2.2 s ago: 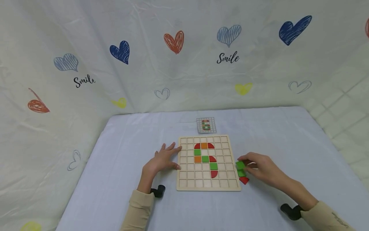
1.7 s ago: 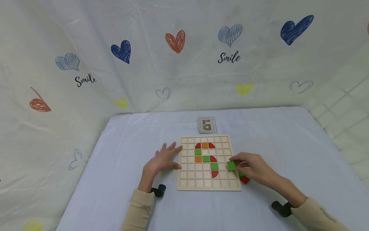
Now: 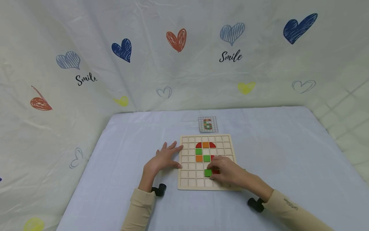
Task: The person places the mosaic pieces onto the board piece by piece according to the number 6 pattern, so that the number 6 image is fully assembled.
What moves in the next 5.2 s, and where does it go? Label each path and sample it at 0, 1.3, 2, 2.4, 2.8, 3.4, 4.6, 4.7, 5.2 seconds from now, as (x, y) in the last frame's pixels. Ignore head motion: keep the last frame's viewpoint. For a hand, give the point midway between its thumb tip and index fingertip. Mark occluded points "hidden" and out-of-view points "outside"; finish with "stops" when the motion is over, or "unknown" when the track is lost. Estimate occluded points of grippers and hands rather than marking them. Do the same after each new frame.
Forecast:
right hand: (214, 175) (230, 174) (249, 175) (250, 176) (249, 182) (253, 182) stops

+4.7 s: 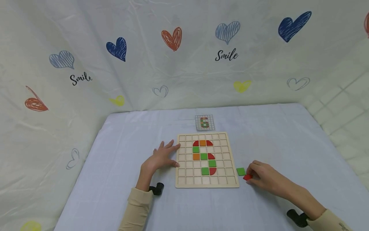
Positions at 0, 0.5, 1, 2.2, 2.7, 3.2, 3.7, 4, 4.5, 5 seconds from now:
red quarter-circle mosaic tile: (247, 177) (247, 177) (243, 171) (211, 166) (202, 166) (199, 169) stops
right hand: (252, 182) (250, 181) (243, 175) (213, 166) (204, 166) (201, 167) (199, 170) (199, 172) (201, 171) (215, 166)

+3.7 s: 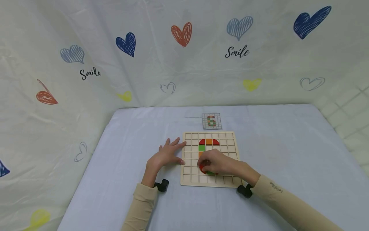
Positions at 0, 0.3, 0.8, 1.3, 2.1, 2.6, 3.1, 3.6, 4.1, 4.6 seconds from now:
green square mosaic tile: (248, 173) (248, 173) (248, 173) (248, 173) (248, 173) (247, 172) (246, 172) (247, 170) (234, 164) (218, 162)
right hand: (205, 169) (205, 171) (207, 171) (221, 166) (247, 169) (252, 175) (250, 174) (248, 172) (239, 163) (224, 162)

